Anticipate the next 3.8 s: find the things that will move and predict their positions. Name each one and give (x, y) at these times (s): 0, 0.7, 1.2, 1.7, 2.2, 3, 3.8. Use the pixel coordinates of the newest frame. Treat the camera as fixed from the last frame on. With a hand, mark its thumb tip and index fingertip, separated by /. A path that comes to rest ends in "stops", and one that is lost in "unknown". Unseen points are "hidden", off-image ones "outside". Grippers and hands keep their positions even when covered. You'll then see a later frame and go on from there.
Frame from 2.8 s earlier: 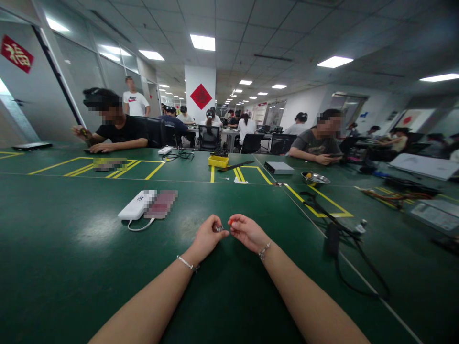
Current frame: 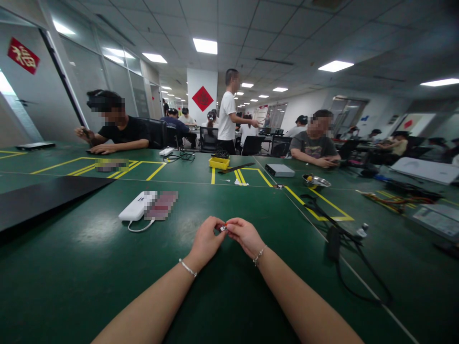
small orange plastic piece: (227, 226) (223, 226) (223, 226) (223, 228) (223, 227) (224, 227) (248, 216)
right hand: (228, 226)/(228, 224) (226, 226)/(221, 225) (226, 227)/(220, 226) (225, 228)/(220, 230) (227, 226)/(221, 226) (226, 227)/(222, 228) (251, 215)/(251, 217)

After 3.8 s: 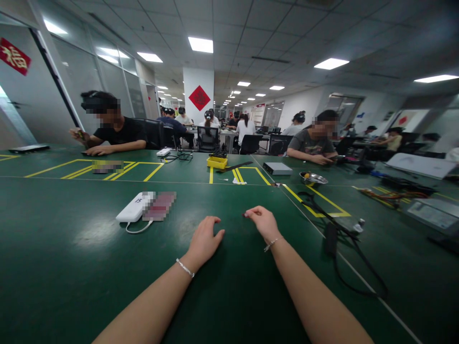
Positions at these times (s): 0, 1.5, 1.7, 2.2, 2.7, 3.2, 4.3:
small orange plastic piece: (245, 214) (293, 223) (293, 223) (293, 223) (293, 223) (293, 223) (240, 219)
right hand: (249, 213)/(249, 215) (250, 230)/(243, 221) (291, 223)/(284, 212) (288, 220)/(285, 218) (263, 216)/(261, 214) (247, 221)/(245, 211) (242, 221)/(241, 217)

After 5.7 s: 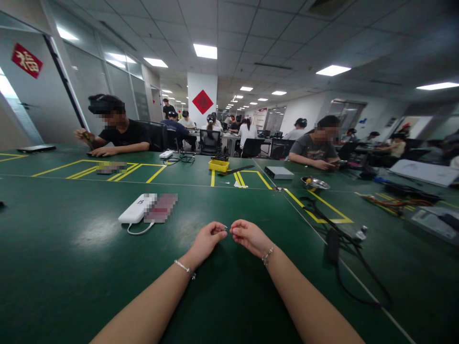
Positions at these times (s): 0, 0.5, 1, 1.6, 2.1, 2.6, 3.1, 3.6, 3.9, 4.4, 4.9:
small silver metal connector: (225, 230) (222, 231) (223, 234) (222, 229) (226, 229) (221, 233) (221, 228) (221, 231) (222, 233) (220, 232) (215, 230)
small orange plastic piece: (232, 230) (231, 231) (232, 232) (232, 229) (231, 228) (230, 229) (229, 229) (232, 228) (228, 230) (223, 229) (219, 229)
left hand: (226, 234)/(226, 231) (228, 235)/(226, 232) (229, 236)/(223, 236) (224, 234)/(226, 224) (227, 235)/(225, 229) (226, 237)/(221, 233) (221, 231)/(224, 222) (224, 236)/(221, 230) (225, 237)/(220, 232) (223, 234)/(221, 231) (220, 231)/(215, 231)
right hand: (234, 230)/(233, 227) (234, 231)/(234, 228) (234, 231)/(234, 228) (235, 228)/(233, 227) (233, 232)/(231, 226) (232, 228)/(231, 229) (233, 227)/(230, 226) (235, 222)/(232, 228) (231, 230)/(229, 227) (224, 230)/(222, 228) (225, 226)/(217, 225)

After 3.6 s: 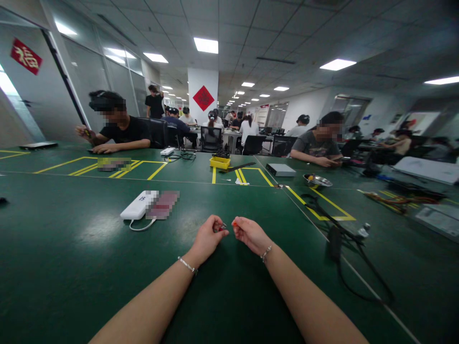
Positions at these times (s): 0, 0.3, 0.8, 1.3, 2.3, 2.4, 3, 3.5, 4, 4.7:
small orange plastic piece: (235, 225) (230, 226) (225, 225) (221, 225) (226, 222) (226, 223) (226, 222) (271, 212) (293, 223) (293, 224)
right hand: (237, 219)/(234, 225) (233, 227)/(231, 223) (226, 226)/(224, 225) (227, 222)/(219, 221) (232, 219)/(225, 221) (232, 220)/(225, 221) (232, 220)/(225, 220) (271, 212)/(269, 211) (296, 221)/(294, 222) (238, 233)/(233, 222)

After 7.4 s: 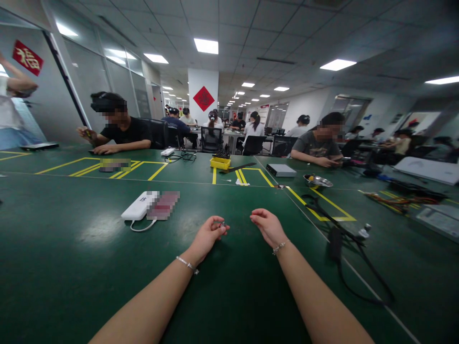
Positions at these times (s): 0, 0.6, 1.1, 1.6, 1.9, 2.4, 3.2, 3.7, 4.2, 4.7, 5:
small orange plastic piece: (252, 217) (232, 224) stops
left hand: (226, 229)/(224, 223) (222, 222)/(227, 223) (227, 232)/(225, 225) (227, 228)/(226, 227) (224, 223)/(226, 232) (228, 232)/(224, 227) (228, 229)/(226, 227) (225, 225)/(228, 224) (226, 231)/(225, 223) (226, 231)/(220, 226) (227, 230)/(222, 227)
right hand: (252, 218)/(252, 213) (235, 224)/(233, 224) (236, 225)/(235, 222) (235, 223)/(233, 222) (236, 222)/(233, 224) (237, 222)/(235, 222) (234, 225)/(232, 224) (234, 228)/(234, 224) (237, 220)/(235, 223) (237, 222)/(234, 223) (236, 224)/(236, 222)

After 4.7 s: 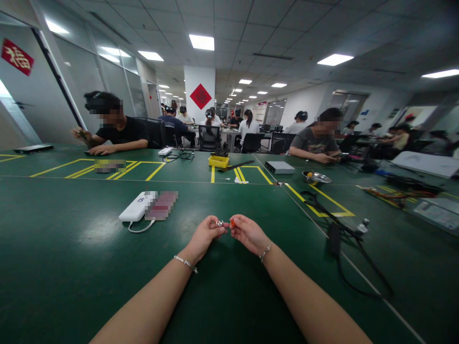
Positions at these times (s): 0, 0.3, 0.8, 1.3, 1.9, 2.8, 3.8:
left hand: (225, 230)/(219, 225) (226, 228)/(220, 226) (221, 224)/(226, 220) stops

